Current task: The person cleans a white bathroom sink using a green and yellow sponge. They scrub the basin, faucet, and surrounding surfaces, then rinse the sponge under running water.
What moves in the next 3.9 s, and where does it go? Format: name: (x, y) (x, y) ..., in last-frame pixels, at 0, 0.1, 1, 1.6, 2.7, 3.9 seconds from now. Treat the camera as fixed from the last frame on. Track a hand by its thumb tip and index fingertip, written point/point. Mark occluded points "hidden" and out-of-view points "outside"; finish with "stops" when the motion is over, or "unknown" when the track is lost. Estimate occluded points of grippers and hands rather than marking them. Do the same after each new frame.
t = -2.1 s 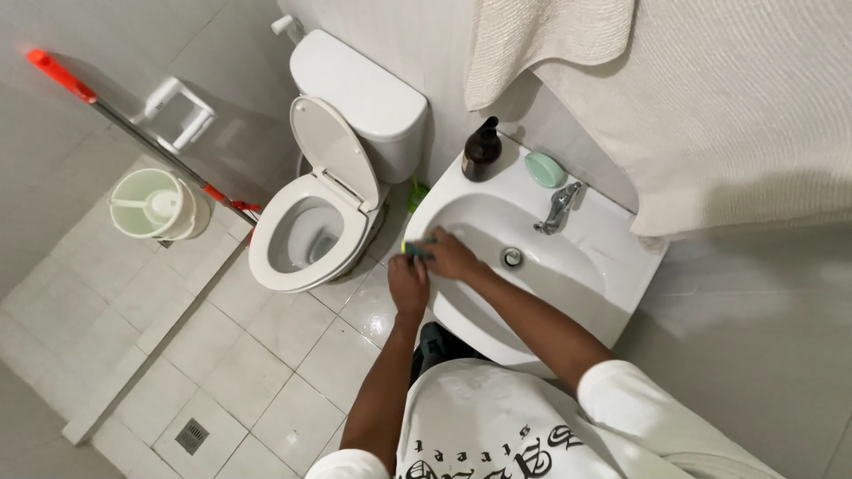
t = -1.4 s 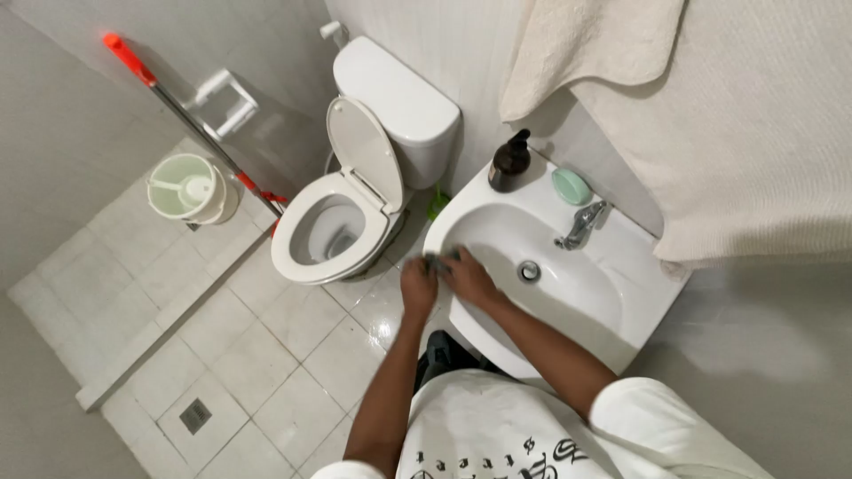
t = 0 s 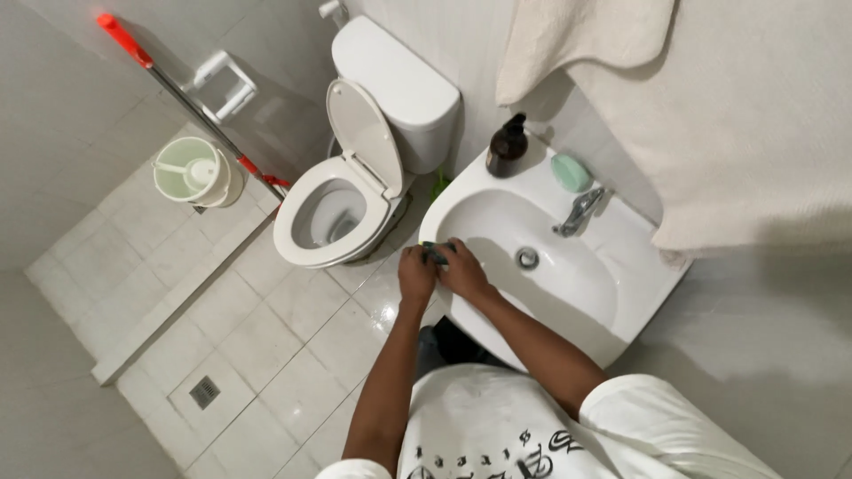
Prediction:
green and yellow sponge: (434, 254) (438, 265) (526, 342) (587, 357) (516, 348) (432, 274)
left hand: (429, 259)/(426, 256) (432, 263)/(430, 260) (521, 342)/(518, 340) (569, 372)/(586, 357) (503, 342)/(513, 328) (425, 278)/(428, 264)
right hand: (436, 268)/(434, 249) (439, 273)/(438, 253) (523, 351)/(531, 338) (589, 367)/(593, 357) (512, 353)/(515, 341) (435, 275)/(431, 265)

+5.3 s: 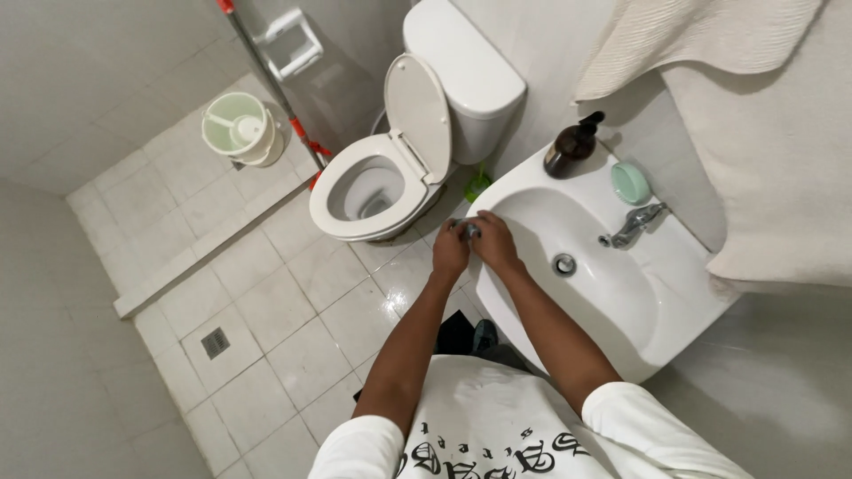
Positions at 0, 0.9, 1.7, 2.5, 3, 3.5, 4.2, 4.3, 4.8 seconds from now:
green and yellow sponge: (467, 229) (486, 192) (495, 200) (498, 273) (523, 304) (519, 303) (546, 328) (572, 329) (519, 301)
left hand: (463, 235)/(466, 225) (466, 233)/(468, 221) (466, 244)/(465, 225) (477, 266)/(474, 242) (480, 265)/(476, 241) (503, 293)/(494, 284) (539, 330)/(518, 317) (533, 323)/(511, 309) (520, 301)/(515, 291)
right hand: (474, 235)/(468, 222) (490, 200)/(496, 190) (488, 207)/(497, 207) (487, 268)/(500, 277) (514, 304)/(525, 307) (518, 306)/(526, 308) (553, 336)/(557, 335) (582, 338)/(583, 338) (515, 299)/(518, 297)

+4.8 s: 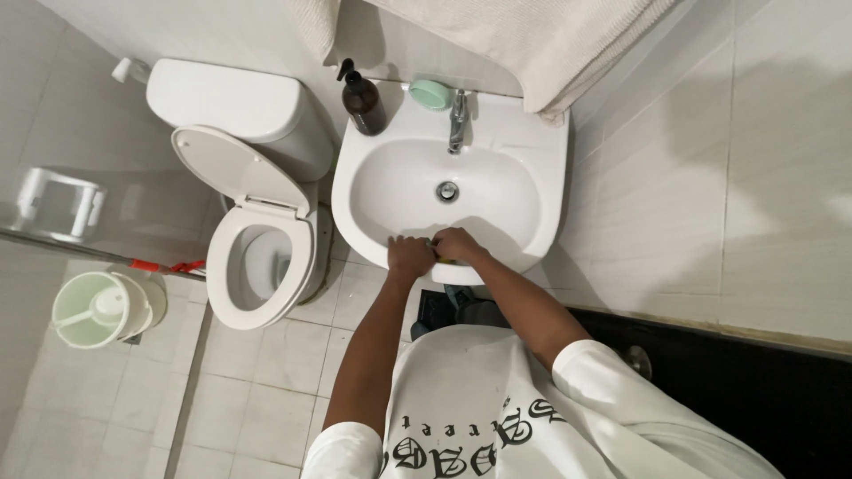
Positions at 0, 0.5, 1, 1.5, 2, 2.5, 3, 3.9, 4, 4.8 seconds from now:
green and yellow sponge: (437, 250) (447, 237) (444, 245) (385, 207) (391, 228) (392, 236) (337, 203) (354, 192) (347, 203) (396, 129)
left hand: (431, 250)/(425, 246) (419, 248)/(387, 226) (420, 257)/(364, 221) (416, 254)/(358, 217) (416, 254)/(355, 214) (417, 250)/(343, 228) (370, 247)/(342, 235) (376, 239)/(356, 221) (375, 243)/(354, 222) (384, 110)/(334, 94)
right hand: (431, 251)/(434, 247) (452, 244)/(455, 235) (441, 252)/(436, 240) (381, 211)/(386, 199) (391, 232)/(388, 217) (391, 241)/(385, 226) (344, 213)/(335, 197) (355, 203)/(352, 183) (351, 209)/(347, 189) (396, 137)/(399, 119)

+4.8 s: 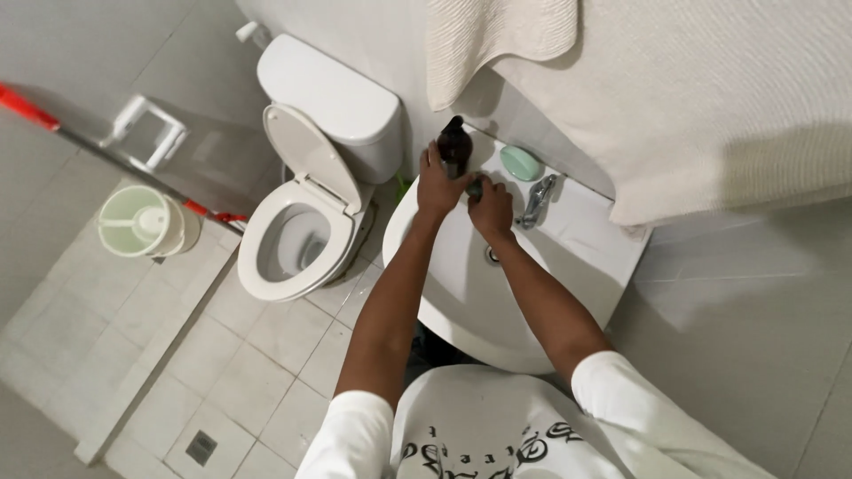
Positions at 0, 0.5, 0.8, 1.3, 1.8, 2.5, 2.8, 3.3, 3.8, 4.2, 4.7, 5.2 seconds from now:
green and yellow sponge: (475, 189) (478, 163) (442, 173) (433, 182) (465, 190) (532, 207) (485, 241) (457, 251) (484, 171) (489, 159) (498, 172) (506, 182)
dark brown pump bottle: (454, 148) (439, 148) (393, 176) (394, 188) (415, 170) (464, 143) stops
mint green soap case: (520, 164) (520, 164) (520, 164) (520, 164) (520, 164) (530, 171) (514, 161) (472, 198) (431, 170) (432, 171) (441, 183) (479, 191)
left hand: (473, 176)/(432, 143) (456, 137)/(441, 128) (402, 158)/(392, 163) (403, 172)/(392, 170) (427, 161)/(415, 157) (518, 176)/(533, 153) (517, 186)/(536, 163) (478, 205)/(470, 192) (434, 172)/(423, 161) (429, 179)/(421, 158) (440, 196)/(431, 195) (477, 200)/(466, 197)
right hand: (473, 197)/(482, 181) (477, 174)/(485, 158) (452, 182)/(454, 173) (447, 189)/(446, 181) (471, 202)/(470, 184) (537, 213)/(548, 196) (529, 230)/(532, 219) (458, 271)/(455, 243) (474, 182)/(496, 164) (493, 173)/(498, 162) (496, 187)/(503, 177) (501, 199)/(509, 190)

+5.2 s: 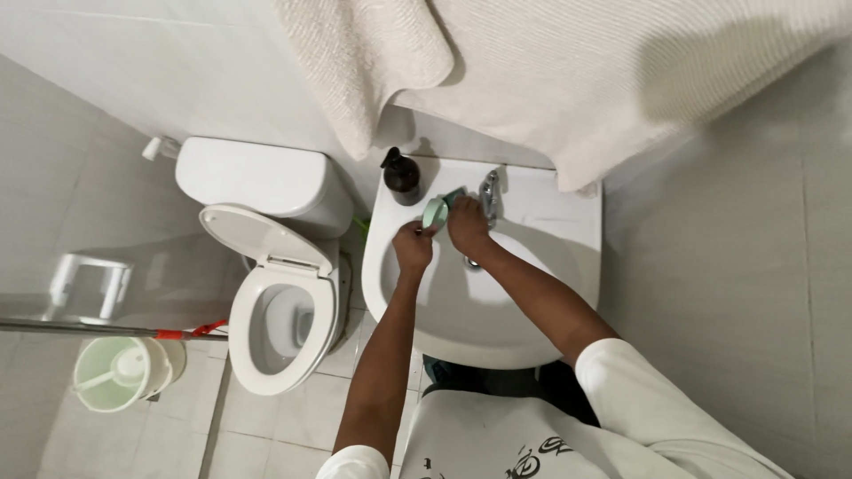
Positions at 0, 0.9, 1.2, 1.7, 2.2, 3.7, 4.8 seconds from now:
green and yellow sponge: (455, 198) (524, 208) (508, 199) (512, 210) (550, 222) (565, 290) (404, 318)
mint green soap case: (434, 214) (450, 184) stops
left hand: (435, 226)/(424, 227) (456, 205)/(440, 191) (495, 227)/(483, 214) (494, 234)/(486, 225) (495, 237)/(486, 232) (473, 283)/(467, 256) (413, 337)/(397, 320)
right hand: (457, 214)/(461, 203) (522, 227)/(522, 211) (506, 218)/(508, 202) (519, 226)/(518, 212) (553, 238)/(551, 225) (568, 308)/(566, 294) (408, 327)/(406, 313)

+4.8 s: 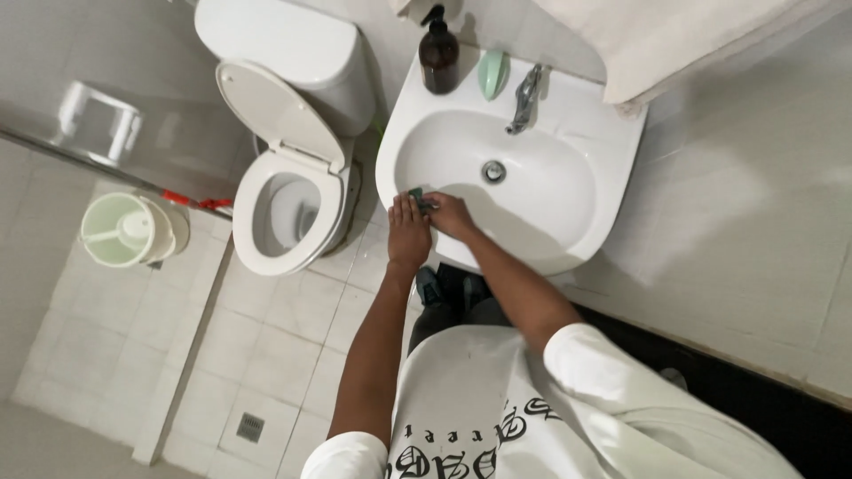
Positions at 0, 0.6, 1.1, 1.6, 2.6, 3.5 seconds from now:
green and yellow sponge: (419, 201) (461, 198) (493, 162) (486, 195) (444, 206) (390, 206)
left hand: (426, 216)/(413, 199) (446, 221)/(439, 215) (456, 216)/(445, 193) (456, 216)/(445, 193) (444, 216)/(424, 179) (374, 216)/(356, 216)
right hand: (421, 212)/(420, 199) (470, 207)/(468, 193) (502, 164)/(501, 157) (492, 203)/(490, 188) (438, 218)/(429, 200) (398, 210)/(388, 200)

